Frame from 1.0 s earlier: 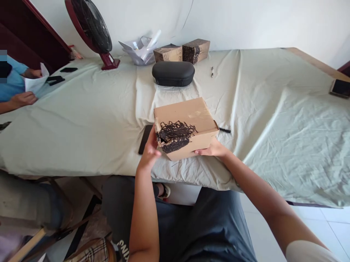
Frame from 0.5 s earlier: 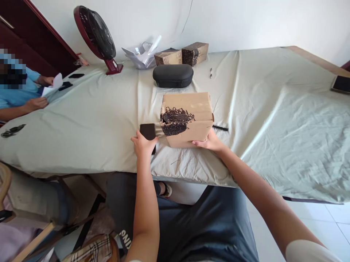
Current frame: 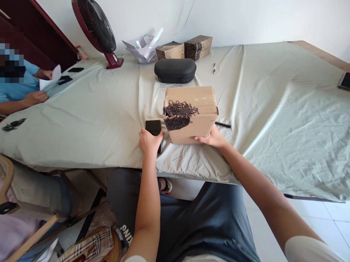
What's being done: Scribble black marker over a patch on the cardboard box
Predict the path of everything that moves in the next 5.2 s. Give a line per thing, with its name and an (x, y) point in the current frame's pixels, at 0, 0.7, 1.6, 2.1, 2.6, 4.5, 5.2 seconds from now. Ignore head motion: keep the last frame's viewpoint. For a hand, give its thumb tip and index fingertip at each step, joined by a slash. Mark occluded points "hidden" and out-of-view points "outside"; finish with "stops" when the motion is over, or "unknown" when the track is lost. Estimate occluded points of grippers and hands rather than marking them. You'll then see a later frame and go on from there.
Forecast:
cardboard box with black scribbles: (190, 115) (190, 114) (188, 116) (188, 116) (188, 115) (209, 142) (201, 137)
left hand: (162, 132)/(148, 130) (164, 132)/(150, 129) (169, 136)/(146, 131) (168, 135)/(144, 122) (159, 136)/(142, 131) (176, 177)/(171, 149) (167, 184)/(133, 132)
right hand: (197, 144)/(200, 108) (196, 143)/(201, 108) (194, 144)/(205, 105) (193, 143)/(205, 106) (194, 142)/(206, 105) (258, 186)/(266, 107) (247, 199)/(285, 122)

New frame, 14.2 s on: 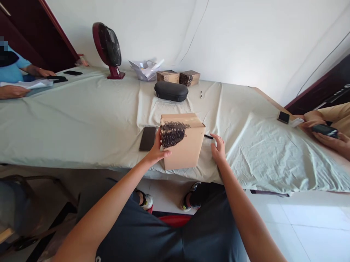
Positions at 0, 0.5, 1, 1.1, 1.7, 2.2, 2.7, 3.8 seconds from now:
cardboard box with black scribbles: (182, 140) (188, 134) (185, 134) (186, 134) (186, 135) (184, 135) (183, 135) (187, 131)
black smartphone: (148, 139) (148, 139) (146, 133) (148, 129) (167, 135) (144, 139) (153, 133) hidden
left hand: (172, 152)/(164, 127) (166, 129)/(161, 128) (153, 131)/(137, 120) (154, 128)/(138, 114) (177, 134)/(162, 112) (151, 138)/(141, 126) (162, 132)/(159, 124) (170, 143)/(156, 113)
right hand: (210, 142)/(209, 135) (193, 152)/(195, 136) (194, 151)/(195, 134) (194, 151)/(195, 134) (192, 152)/(194, 133) (192, 151)/(193, 135) (193, 151)/(192, 135) (204, 143)/(217, 111)

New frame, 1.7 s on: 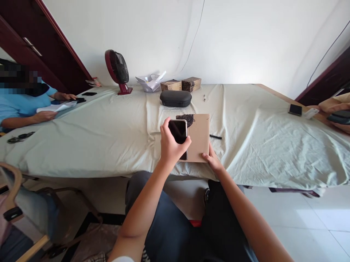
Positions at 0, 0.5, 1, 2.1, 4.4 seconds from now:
cardboard box with black scribbles: (194, 138) (193, 137) (191, 138) (196, 133) (200, 142)
black smartphone: (178, 138) (156, 145) (164, 139) hidden hidden
left hand: (187, 137)/(171, 118) (161, 144)/(152, 134) (171, 138)/(168, 130) (181, 146)/(164, 120) (182, 150)/(179, 131)
right hand: (202, 153)/(202, 135) (203, 152)/(201, 137) (204, 152)/(200, 137) (213, 143)/(222, 111) (244, 131)/(215, 122)

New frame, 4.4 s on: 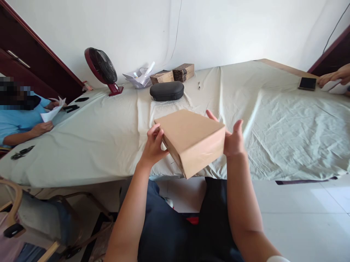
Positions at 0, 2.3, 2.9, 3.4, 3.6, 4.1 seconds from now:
cardboard box with black scribbles: (190, 140) (181, 130) (181, 126) (180, 135) stops
left hand: (173, 149)/(164, 130) (165, 137)/(164, 125) (170, 136)/(164, 124) (172, 150)/(158, 121) stops
right hand: (236, 122)/(205, 113) (189, 150)/(197, 112) (188, 147)/(196, 112) (201, 132)/(198, 119) (202, 133)/(203, 126) (206, 130)/(204, 131)

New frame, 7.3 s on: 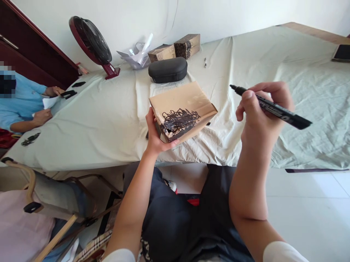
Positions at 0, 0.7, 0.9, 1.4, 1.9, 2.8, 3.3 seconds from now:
cardboard box with black scribbles: (182, 111) (175, 114) (175, 114) (177, 114) (177, 114) (181, 116) (189, 115)
black smartphone: (146, 134) (146, 134) (146, 134) (146, 134) (146, 134) (157, 124) (147, 121)
black marker pen: (271, 107) (221, 130) (218, 128) (217, 125) (222, 126) stops
left hand: (179, 145)/(149, 109) (173, 139)/(147, 106) (173, 140)/(147, 106) (171, 141)/(148, 105) (172, 141)/(149, 105) (162, 129)/(153, 123) (156, 121)/(142, 121)
right hand: (244, 93)/(246, 96) (221, 131)/(217, 129) (219, 130)/(214, 128) (209, 121)/(208, 120) (204, 119)/(204, 123) (193, 125)/(189, 110) (201, 120)/(195, 117)

